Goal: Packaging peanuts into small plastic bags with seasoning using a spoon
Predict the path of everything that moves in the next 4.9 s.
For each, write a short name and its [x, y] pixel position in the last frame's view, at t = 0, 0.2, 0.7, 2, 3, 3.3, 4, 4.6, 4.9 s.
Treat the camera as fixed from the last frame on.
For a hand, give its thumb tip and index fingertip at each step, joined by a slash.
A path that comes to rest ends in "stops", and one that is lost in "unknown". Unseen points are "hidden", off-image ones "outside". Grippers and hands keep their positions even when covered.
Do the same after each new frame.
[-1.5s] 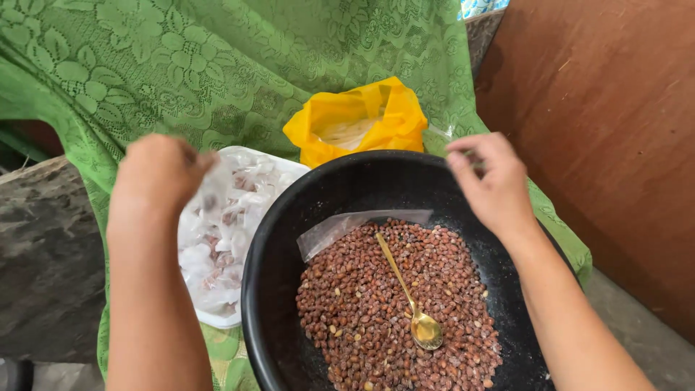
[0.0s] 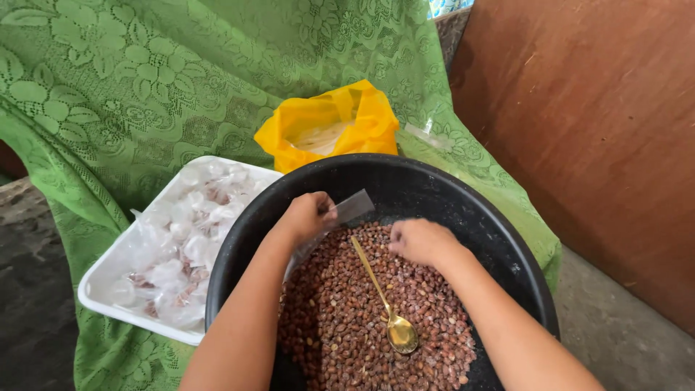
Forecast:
long gold spoon: [387, 305] [387, 305] [387, 305] [387, 305] [387, 305] [387, 305] [384, 306] [379, 219] [378, 225]
small clear plastic bag: [332, 218] [340, 227] [345, 220] [347, 218] [352, 205] [351, 234] [324, 200] stops
left hand: [340, 216]/[332, 213] [349, 220]/[346, 216] [358, 205]/[356, 204] [371, 200]/[366, 197] [342, 212]/[321, 226] [380, 230]/[364, 180] [354, 177]/[345, 188] [324, 151]/[339, 196] [328, 153]/[335, 202]
right hand: [389, 250]/[391, 246] [388, 214]/[390, 203] [413, 183]/[399, 183] [400, 184]/[392, 173] [415, 181]/[404, 173] [395, 194]/[386, 190] [359, 279]/[361, 259] [405, 187]/[395, 196] [406, 185]/[397, 195]

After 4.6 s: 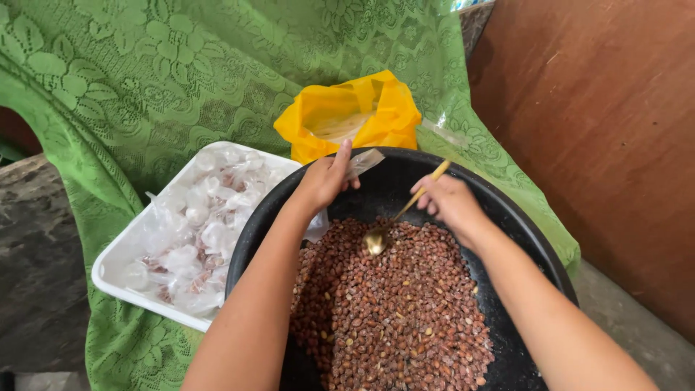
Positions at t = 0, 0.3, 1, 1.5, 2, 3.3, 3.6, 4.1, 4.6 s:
long gold spoon: [401, 213] [399, 218] [466, 157] [463, 160] [438, 164] [444, 164] [434, 165] [394, 233] [439, 177]
small clear plastic bag: [342, 185] [345, 186] [352, 189] [364, 190] [340, 226] [332, 229] [332, 234] [329, 223] [324, 238]
left hand: [349, 139]/[361, 187] [355, 141]/[356, 193] [369, 159]/[370, 188] [382, 160]/[376, 182] [393, 209]/[380, 195] [383, 214]/[375, 204] [393, 219]/[385, 209] [381, 184]/[370, 183] [376, 229]/[372, 213]
right hand: [427, 181]/[416, 189] [428, 179]/[418, 189] [522, 131]/[507, 138] [512, 133]/[495, 140] [472, 136]/[452, 149] [492, 136]/[475, 145] [482, 132]/[459, 144] [411, 188]/[399, 202] [481, 141]/[465, 151]

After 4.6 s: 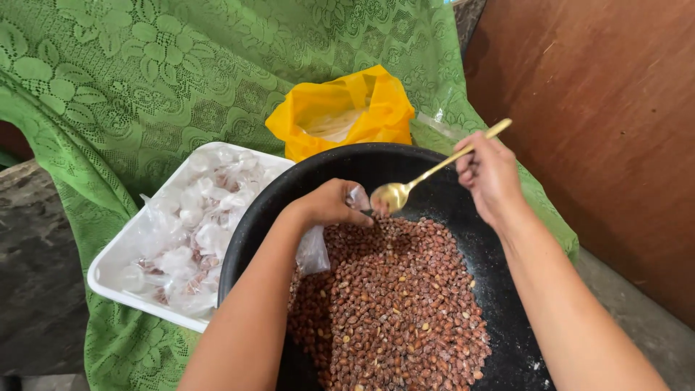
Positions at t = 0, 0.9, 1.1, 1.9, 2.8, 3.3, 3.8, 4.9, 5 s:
long gold spoon: [429, 173] [394, 254] [379, 286] stops
small clear plastic bag: [319, 237] [349, 197] [363, 182] [399, 179] [381, 178] [397, 169] [401, 170] [371, 155] [303, 121]
left hand: [371, 226]/[366, 210] [350, 115]/[371, 120] [359, 105]/[385, 94] [408, 183]/[406, 197] [370, 165]/[369, 161] [382, 173]/[383, 154] [399, 166]/[400, 160] [366, 135]/[360, 136] [308, 107]/[296, 105]
right hand: [474, 135]/[458, 146] [394, 198]/[392, 221] [398, 192]/[396, 193] [433, 160]/[414, 139] [405, 193]/[395, 209] [404, 164]/[416, 144] [411, 174]/[417, 168] [397, 161]/[391, 153] [412, 158]/[405, 144]

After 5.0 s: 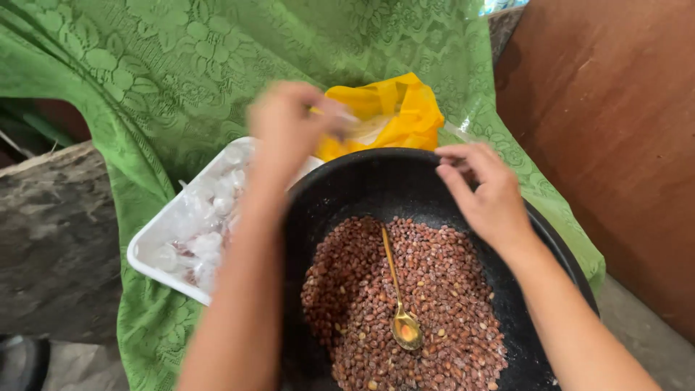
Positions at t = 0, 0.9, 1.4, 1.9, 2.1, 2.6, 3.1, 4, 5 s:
long gold spoon: [396, 293] [396, 293] [396, 293] [396, 293] [396, 293] [396, 293] [396, 293] [396, 293] [442, 269]
small clear plastic bag: hidden hidden hidden [363, 95] [388, 100] [435, 192] [406, 159] [356, 234] [340, 230]
left hand: [345, 109]/[333, 105] [347, 115]/[349, 121] [341, 121]/[341, 121] [362, 67]/[347, 74] [390, 76]/[378, 81] [423, 164]/[405, 154] [336, 131]/[334, 136] [398, 191]/[397, 179] [374, 175]/[365, 191]
right hand: [442, 165]/[437, 151] [386, 285]/[385, 273] [389, 281]/[393, 270] [397, 231]/[390, 221] [434, 170]/[443, 140] [418, 181]/[423, 184] [472, 165]/[463, 164] [406, 194]/[398, 207] [412, 218]/[413, 231]

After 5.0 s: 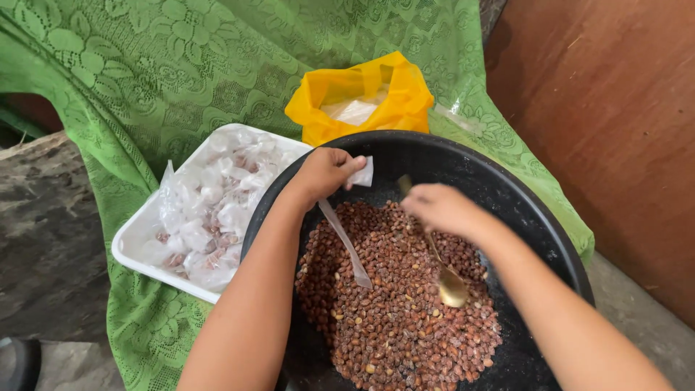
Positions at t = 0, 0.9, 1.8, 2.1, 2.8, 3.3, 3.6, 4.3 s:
long gold spoon: [435, 252] [436, 179] [452, 143] [460, 139] [387, 267] stops
small clear plastic bag: [332, 217] [332, 227] [357, 238] [357, 239] [373, 191] [428, 168] [403, 181] [392, 179]
left hand: [365, 160]/[356, 177] [364, 162]/[359, 191] [379, 148]/[397, 182] [374, 146]/[391, 180] [383, 110]/[395, 123] [426, 189]/[426, 200] [411, 171]/[408, 193] [390, 156]/[391, 150]
right hand: [404, 202]/[406, 216] [475, 136]/[464, 142] [512, 108]/[489, 123] [519, 114]/[508, 116] [414, 162]/[409, 156] [469, 126]/[475, 127] [420, 165]/[411, 161] [402, 197]/[391, 213]

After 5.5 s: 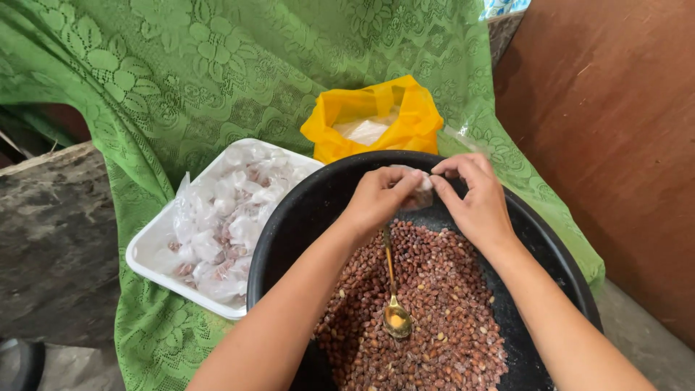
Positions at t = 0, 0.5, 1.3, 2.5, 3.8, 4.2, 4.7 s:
small clear plastic bag: [418, 188] [346, 131] hidden hidden hidden hidden hidden
small clear plastic bag: hidden hidden hidden [378, 120] [446, 255] [427, 200] [368, 194]
left hand: [425, 173]/[427, 184] [343, 120]/[341, 122] [353, 117]/[347, 117] [385, 97]/[387, 101] [423, 207]/[414, 195] [440, 195]/[436, 163] [378, 178]/[375, 172]
right hand: [433, 180]/[434, 171] [428, 179]/[427, 166] [415, 270]/[412, 256] [430, 198]/[429, 192] [414, 218]/[406, 197] [439, 171]/[439, 166] [387, 273]/[398, 240]

